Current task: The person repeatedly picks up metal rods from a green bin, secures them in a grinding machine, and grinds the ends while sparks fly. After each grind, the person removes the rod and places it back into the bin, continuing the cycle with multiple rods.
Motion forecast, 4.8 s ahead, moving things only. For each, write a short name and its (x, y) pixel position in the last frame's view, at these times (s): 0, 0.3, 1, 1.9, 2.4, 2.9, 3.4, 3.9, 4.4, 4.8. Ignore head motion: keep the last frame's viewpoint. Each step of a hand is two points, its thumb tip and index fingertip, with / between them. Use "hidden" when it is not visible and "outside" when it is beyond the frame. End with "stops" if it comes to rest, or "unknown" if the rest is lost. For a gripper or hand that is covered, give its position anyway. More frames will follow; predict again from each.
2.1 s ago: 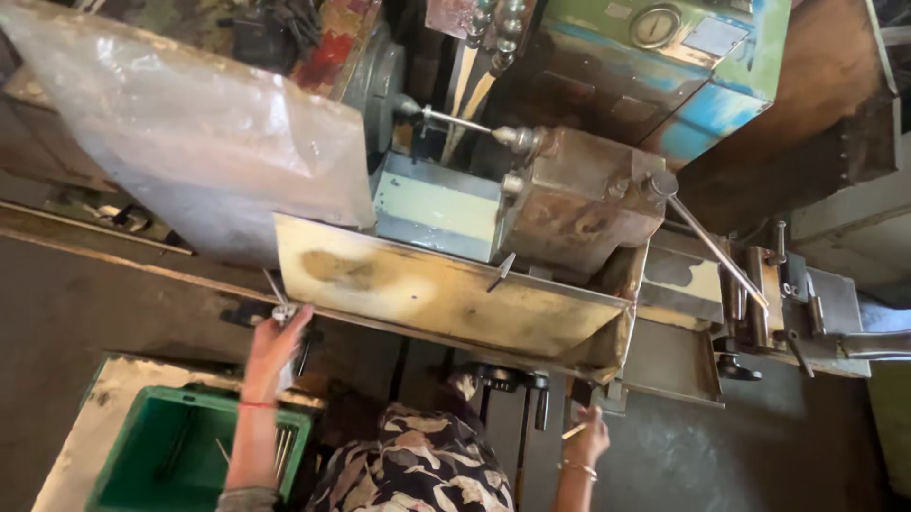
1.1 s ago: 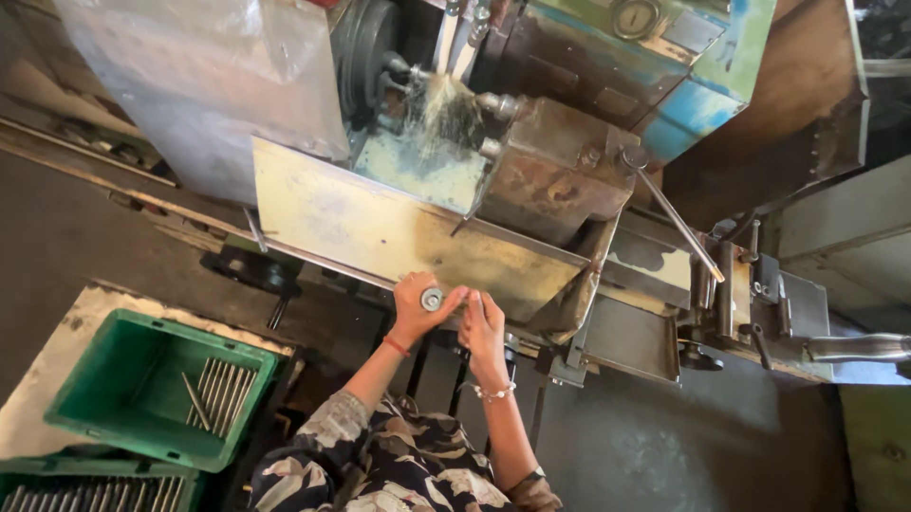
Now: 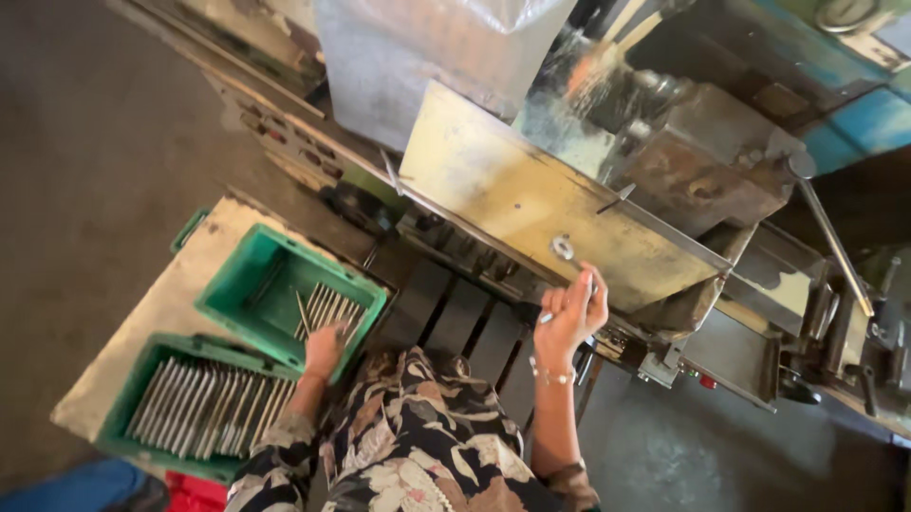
steel rod: hidden hidden hidden (278, 377) (546, 284) (534, 296) (520, 310) (505, 326) (501, 328) (498, 330)
ring-shaped drive clamp: (564, 247) (536, 273) (533, 284) (562, 293) (593, 286) (601, 286) (573, 267) (559, 278) (564, 287) (569, 298)
small metal wrench key: (582, 269) (555, 291) (552, 305) (580, 314) (614, 304) (618, 303) (595, 295) (585, 299) (589, 312) (592, 324)
left hand: (349, 323)/(354, 315) (346, 352)/(346, 347) (312, 386)/(304, 388) (298, 363)/(290, 360) (550, 291)/(546, 289) (612, 295)/(608, 275) (598, 282)/(587, 274) (583, 290)/(567, 291) (589, 302)/(578, 294) (594, 315)/(581, 305)
right hand: (587, 274)/(581, 267) (560, 298)/(555, 291) (555, 308)/(551, 301) (582, 315)/(578, 306) (618, 308)/(614, 299) (630, 313)/(617, 305) (596, 297)/(591, 304) (577, 305)/(594, 301) (581, 318)/(606, 308) (585, 327)/(607, 318)

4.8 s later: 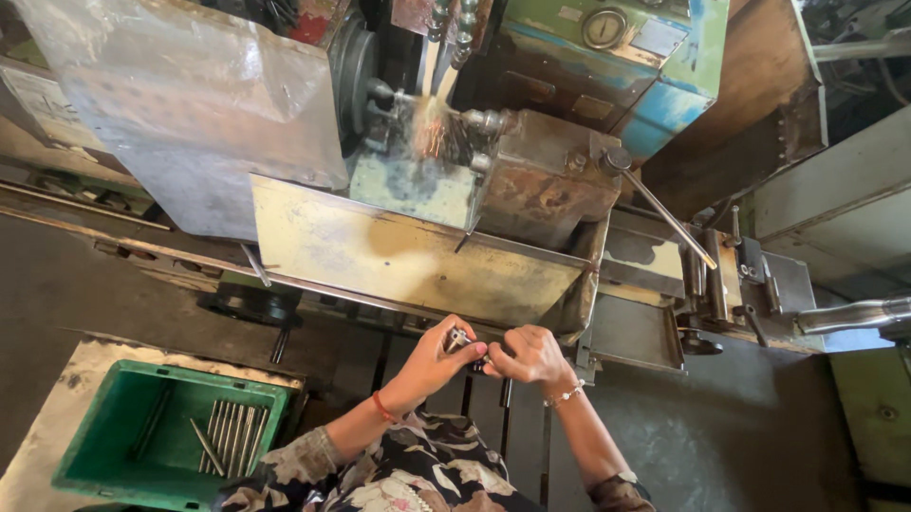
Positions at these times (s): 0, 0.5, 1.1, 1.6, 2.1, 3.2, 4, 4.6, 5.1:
steel rod: (428, 105) (428, 105) (428, 105) (428, 105) (427, 117) (436, 137) (411, 130) stops
steel rod: (397, 393) (392, 399) (374, 391) (426, 246) (429, 167) (444, 137) (426, 128) stops
ring-shaped drive clamp: (457, 338) (446, 352) (424, 335) (457, 194) hidden (421, 116) (399, 116) stops
ring-shaped drive clamp: (400, 97) (400, 97) (400, 97) (400, 97) (400, 97) (410, 98) (386, 107) stops
small metal wrench key: (485, 357) (467, 385) (448, 359) hidden hidden hidden hidden hidden hidden
left hand: (484, 348)/(472, 342) (464, 365)/(460, 368) (440, 341)/(432, 347) (468, 199)/(466, 203) (424, 116)/(422, 120) (438, 119)/(422, 112) (417, 113)/(397, 111) (414, 110)/(395, 107) (410, 109)/(393, 109)
right hand: (480, 362)/(497, 347) (457, 409)/(485, 400) (434, 379)/(444, 395) (549, 259)/(534, 251) (698, 241)/(698, 269) (711, 243)/(709, 267) (708, 246)/(706, 271) (704, 263)/(699, 282) (693, 271)/(717, 271)

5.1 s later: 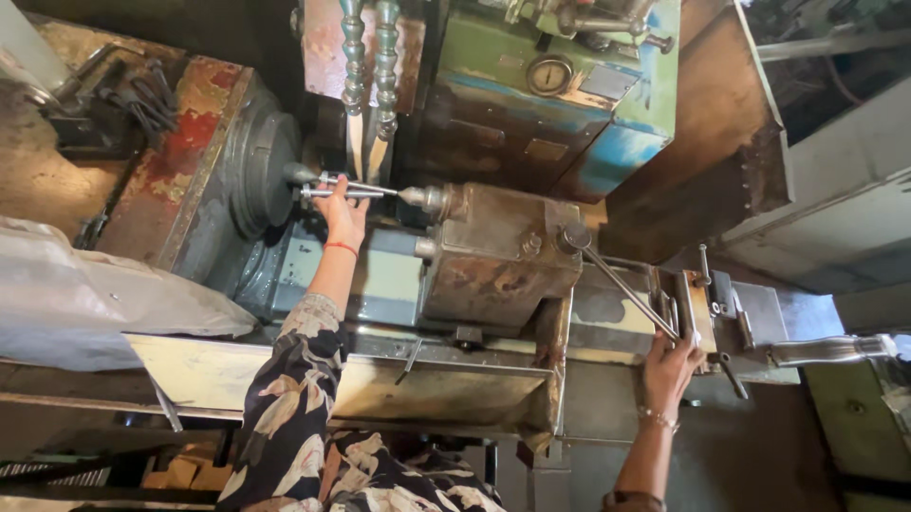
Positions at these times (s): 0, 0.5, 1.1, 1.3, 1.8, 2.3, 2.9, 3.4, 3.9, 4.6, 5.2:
steel rod: (344, 193) (335, 259) hidden hidden hidden hidden outside outside outside stops
ring-shaped drive clamp: (306, 192) (305, 221) (339, 421) (360, 427) (421, 485) (364, 478) (394, 456) (402, 484) (373, 490) (379, 482) (397, 482)
small metal wrench key: hidden hidden hidden (397, 404) (400, 415) (405, 426) (440, 421) (448, 456) (421, 458) (423, 455) (437, 455)
left hand: (344, 173)/(326, 172) (349, 219)/(341, 233) (379, 388)/(366, 402) (389, 388)/(374, 411) (446, 427)/(410, 438) (392, 401)/(372, 431) outside outside outside outside outside
right hand: (664, 331)/(688, 328) (557, 454)/(556, 446) (440, 409)/(425, 421) (416, 400)/(401, 417) (460, 417)/(448, 429) (403, 431)/(405, 412) (447, 428)/(443, 417) (452, 464)/(448, 455) (427, 465)/(423, 457) (424, 462)/(422, 449) (437, 459)/(435, 448)

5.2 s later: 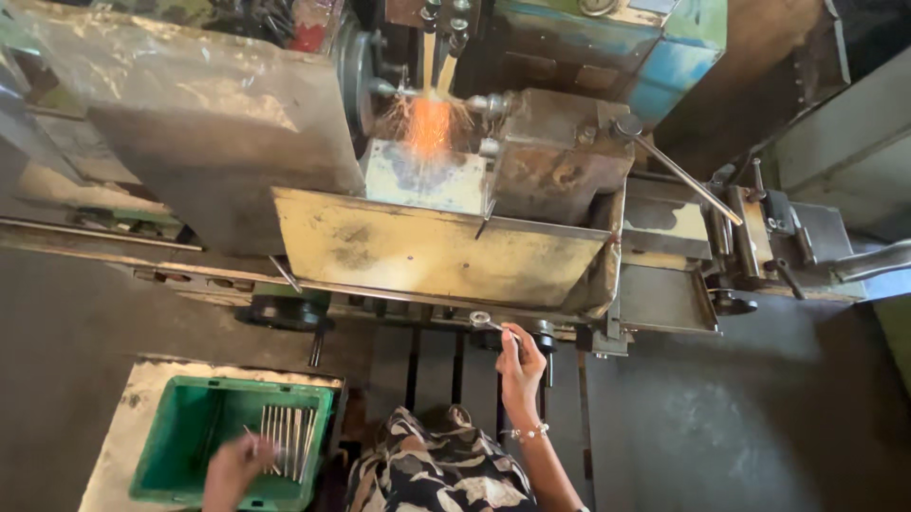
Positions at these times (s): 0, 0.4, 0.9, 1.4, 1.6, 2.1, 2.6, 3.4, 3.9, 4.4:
steel rod: (260, 449) (432, 306) (441, 330) (452, 358) (457, 370) hidden hidden (406, 377) (447, 242) (449, 153)
ring-shaped drive clamp: (480, 319) (495, 308) (516, 305) (495, 319) (476, 301) (485, 318) (486, 306) (444, 308) (470, 185) hidden
small metal wrench key: (505, 331) (521, 319) (544, 314) (517, 317) (509, 312) (518, 330) (522, 339) (479, 329) hidden hidden
left hand: (278, 445)/(277, 439) (432, 300)/(433, 316) (519, 318)/(515, 296) (514, 328)/(502, 311) (500, 305)/(490, 308) (513, 319)/(500, 318) (510, 321)/(501, 321) (475, 316)/(462, 316) (478, 181)/(473, 194) (430, 110)/(419, 115)
right hand: (506, 334)/(503, 327) (525, 324)/(521, 316) (553, 318)/(543, 312) (532, 316)/(526, 336) (515, 318)/(520, 319) (519, 335)/(524, 328) (508, 355)/(511, 358) (474, 346)/(476, 361) (541, 240)/(566, 254) (725, 200)/(727, 225)

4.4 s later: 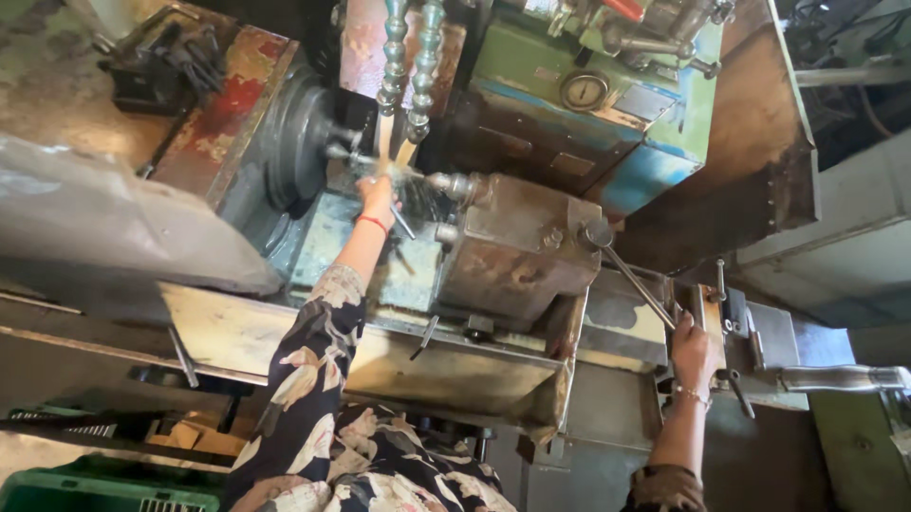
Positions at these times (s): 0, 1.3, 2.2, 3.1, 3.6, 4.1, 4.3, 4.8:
steel rod: (391, 168) (421, 180) (375, 177) (371, 179) (305, 338) (204, 439) (173, 471) (182, 478)
steel rod: (401, 222) (406, 176) (390, 172) (391, 167) (391, 167) (391, 167) (391, 167) hidden
ring-shaped drive clamp: (356, 156) (394, 152) (344, 165) (340, 158) (282, 294) (155, 460) (129, 464) outside
ring-shaped drive clamp: hidden (375, 154) (357, 161) (354, 159) (351, 157) (351, 157) (351, 157) hidden
flat metal snap gauge: hidden hidden hidden hidden hidden (455, 294) (435, 278) (208, 458)
left hand: (390, 165)/(378, 167) (412, 162)/(394, 155) (381, 162)/(357, 154) (364, 136)/(346, 139) (318, 289)/(314, 301) (199, 437)/(181, 458) (137, 434)/(164, 434) (147, 453)/(153, 436)
right hand: (685, 308)/(684, 330) (698, 314)/(694, 338) (691, 319)/(690, 338) (655, 413)/(635, 423) (576, 442)/(569, 452) (438, 290)/(463, 303) (433, 284)/(433, 287) (197, 468)/(213, 464)

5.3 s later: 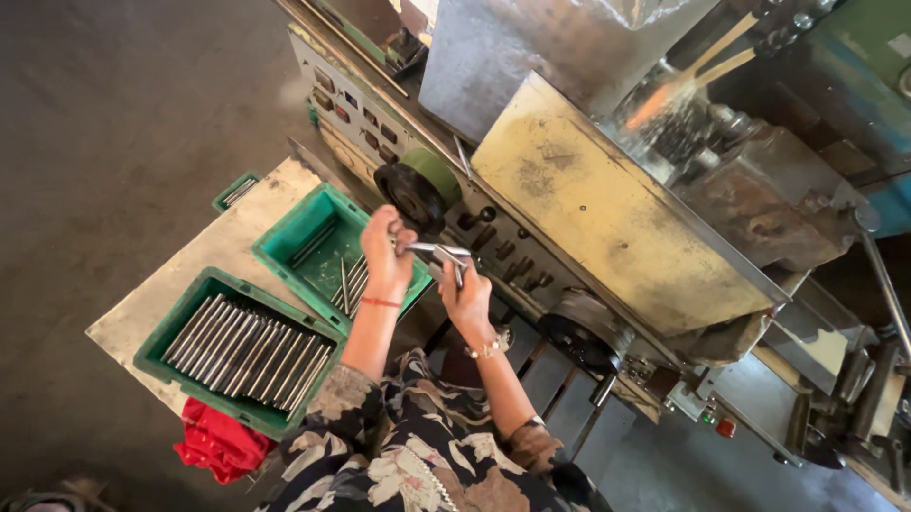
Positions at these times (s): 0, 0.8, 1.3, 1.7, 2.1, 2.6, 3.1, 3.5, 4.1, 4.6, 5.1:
steel rod: (437, 249) (457, 251) (477, 255) (395, 243) hidden hidden hidden (395, 291) (390, 317) stops
ring-shaped drive clamp: (399, 246) (414, 250) (432, 255) (357, 217) (372, 230) (378, 273) (362, 257) (425, 201) (577, 328) (523, 301) (511, 294)
small metal wrench key: hidden hidden hidden hidden hidden hidden (401, 256) (451, 216) (595, 347) (543, 317) (532, 310)
flat metal snap gauge: (451, 263) (457, 261) (467, 254) (699, 227) hidden hidden hidden hidden hidden hidden hidden
left hand: (389, 209)/(387, 218) (409, 215)/(402, 228) (440, 225)/(432, 232) (373, 208)/(372, 215) (387, 227)/(379, 237) (409, 258)/(375, 272) (382, 237)/(370, 262) (406, 286)/(397, 289) (374, 292)/(372, 295) (340, 327)/(328, 339) (312, 358)/(314, 347)
right hand: (446, 261)/(450, 260) (456, 264)/(461, 267) (463, 252)/(467, 259) (684, 220)/(687, 232) (586, 231)/(579, 232) (417, 260)/(410, 272) (398, 257)/(397, 250) (458, 223)/(453, 219) (601, 351)/(597, 348) (545, 320)/(543, 316) (532, 313)/(531, 307)

